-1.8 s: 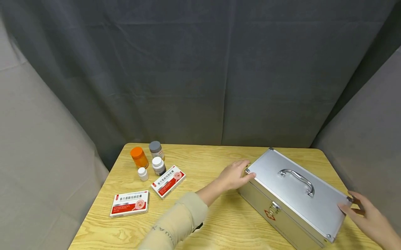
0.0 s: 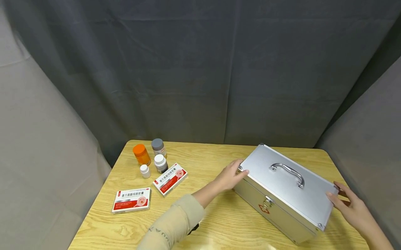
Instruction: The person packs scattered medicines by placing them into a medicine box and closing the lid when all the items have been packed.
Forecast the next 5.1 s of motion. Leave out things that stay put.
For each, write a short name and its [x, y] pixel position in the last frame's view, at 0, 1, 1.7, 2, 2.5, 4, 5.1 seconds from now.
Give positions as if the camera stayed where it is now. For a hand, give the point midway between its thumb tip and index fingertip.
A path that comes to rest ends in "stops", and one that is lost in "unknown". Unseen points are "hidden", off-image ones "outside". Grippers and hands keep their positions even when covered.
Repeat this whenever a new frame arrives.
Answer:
silver metal first-aid case: [283, 191] [269, 182] [258, 177] [254, 176] [249, 174] [249, 174] [244, 171]
left hand: [250, 163] [238, 162] [229, 163] [225, 164] [222, 165] [220, 159] [216, 158]
right hand: [334, 185] [313, 171] [300, 161] [294, 158] [288, 154] [295, 177] [287, 172]

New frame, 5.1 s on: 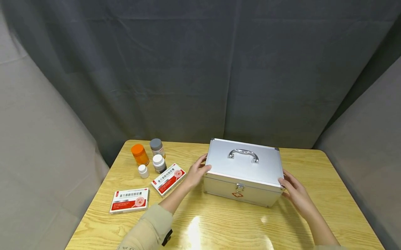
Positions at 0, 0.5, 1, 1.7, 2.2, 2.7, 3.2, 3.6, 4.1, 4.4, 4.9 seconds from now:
silver metal first-aid case: [242, 171] [237, 168] [230, 167] [226, 168] stops
left hand: [214, 158] [210, 158] [204, 158] [199, 159] [199, 159] [200, 161] [201, 165] [201, 165] [202, 165] [202, 165] [202, 161]
right hand: [285, 172] [279, 167] [271, 165] [267, 166] [267, 166] [270, 168] [266, 172] [265, 173] [265, 173] [265, 172] [266, 168]

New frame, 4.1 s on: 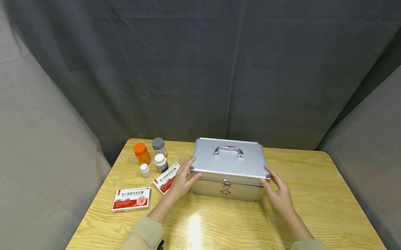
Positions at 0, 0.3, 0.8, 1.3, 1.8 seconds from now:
left hand: [204, 164] [204, 164] [204, 160] [204, 154] [205, 149]
right hand: [268, 173] [268, 171] [269, 167] [270, 161] [271, 153]

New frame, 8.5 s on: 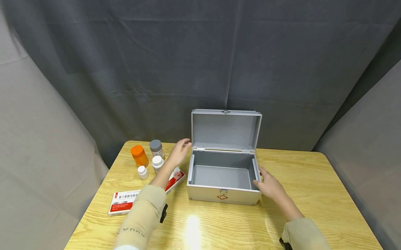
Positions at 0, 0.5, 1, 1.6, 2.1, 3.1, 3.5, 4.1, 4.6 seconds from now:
left hand: [196, 141] [190, 157] [182, 170] [181, 176] [181, 177] [179, 177] [179, 178] [180, 175] [180, 170]

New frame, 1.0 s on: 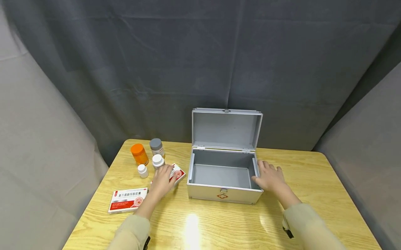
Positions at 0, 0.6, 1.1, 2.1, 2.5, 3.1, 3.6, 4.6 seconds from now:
red and white medicine carton: [170, 178] [170, 178] [170, 178] [170, 179] [170, 179] [171, 176] [170, 171] [180, 158]
left hand: [182, 169] [181, 175] [181, 176] [179, 176] [179, 177] [180, 174] [180, 168] [188, 157]

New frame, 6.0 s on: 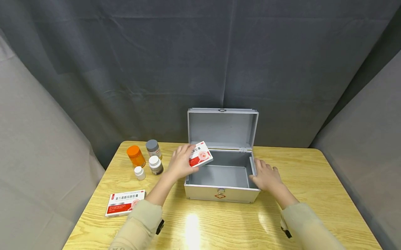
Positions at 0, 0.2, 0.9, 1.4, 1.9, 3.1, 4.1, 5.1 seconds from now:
red and white medicine carton: [195, 156] [198, 155] [210, 157] [215, 160] [219, 163] [226, 168] [230, 173] [231, 174]
left hand: [203, 156] [206, 155] [218, 157] [223, 160] [227, 163] [233, 169] [236, 173] [238, 175]

